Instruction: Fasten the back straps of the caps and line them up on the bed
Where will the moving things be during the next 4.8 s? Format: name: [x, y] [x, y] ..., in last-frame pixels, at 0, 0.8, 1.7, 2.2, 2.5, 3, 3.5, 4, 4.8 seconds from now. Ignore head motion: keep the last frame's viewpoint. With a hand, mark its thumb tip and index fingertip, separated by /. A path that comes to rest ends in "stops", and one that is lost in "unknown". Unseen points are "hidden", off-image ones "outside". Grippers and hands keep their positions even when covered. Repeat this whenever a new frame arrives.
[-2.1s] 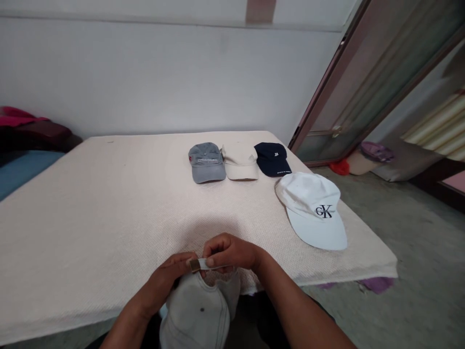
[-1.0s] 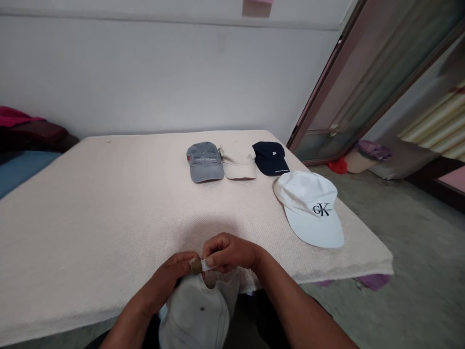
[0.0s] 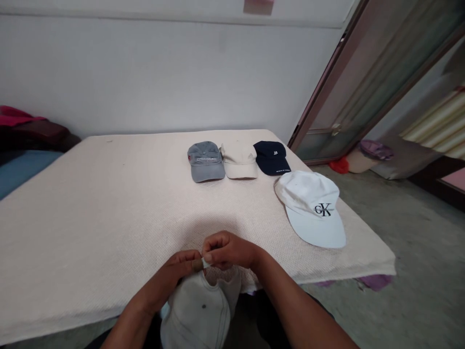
left hand: [205, 261]/[209, 266] [200, 263]/[205, 260] [202, 263]/[206, 256] [199, 257]/[193, 259] [199, 252]/[199, 259] [199, 257]/[199, 259] [193, 262]/[198, 263] [204, 261]/[197, 268] [202, 260]/[195, 264]
right hand: [206, 260]/[208, 261] [203, 258]/[206, 259] [205, 260]/[199, 254] [201, 264]/[197, 254] [200, 268]/[199, 257] [204, 269]/[204, 258] [203, 268]/[203, 256] [205, 271]/[203, 260] [206, 269]/[203, 260]

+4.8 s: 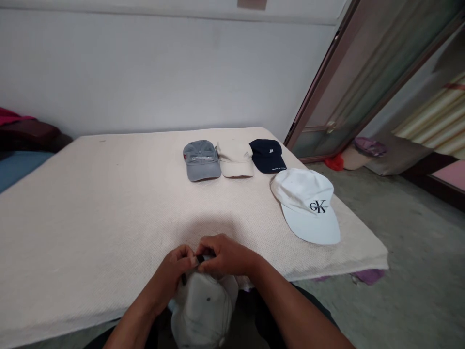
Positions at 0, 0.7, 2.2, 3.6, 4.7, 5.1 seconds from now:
pale blue cap with dark pony logo: [203, 304] [204, 305] [206, 312] [206, 313] [207, 310] [208, 306]
left hand: [197, 260]/[191, 264] [199, 257]/[194, 261] [201, 265]/[204, 272] [205, 267]/[206, 274] [201, 272]/[202, 272] [196, 274]/[203, 262]
right hand: [202, 269]/[199, 260] [204, 272]/[198, 260] [203, 267]/[207, 267] [206, 269]/[208, 267] [209, 264]/[209, 262] [211, 257]/[210, 255]

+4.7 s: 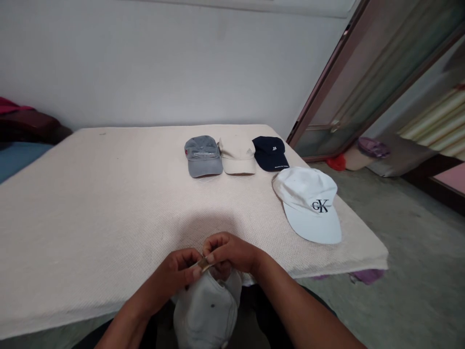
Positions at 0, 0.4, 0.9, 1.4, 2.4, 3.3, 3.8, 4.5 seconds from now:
pale blue cap with dark pony logo: [207, 306] [209, 302] [209, 306] [209, 306] [210, 307] [199, 285] [235, 254] [250, 226]
left hand: [202, 268]/[203, 269] [197, 271]/[204, 258] [207, 269]/[208, 269] [210, 272]/[209, 273] [210, 272]/[214, 272] [179, 236]/[181, 237] [196, 204]/[208, 200] [232, 215]/[225, 203]
right hand: [209, 261]/[210, 258] [212, 254]/[211, 252] [210, 261]/[213, 259] [202, 275]/[205, 265] [207, 266]/[206, 262] [220, 272]/[211, 264] [262, 206]/[251, 197] [269, 195]/[265, 186]

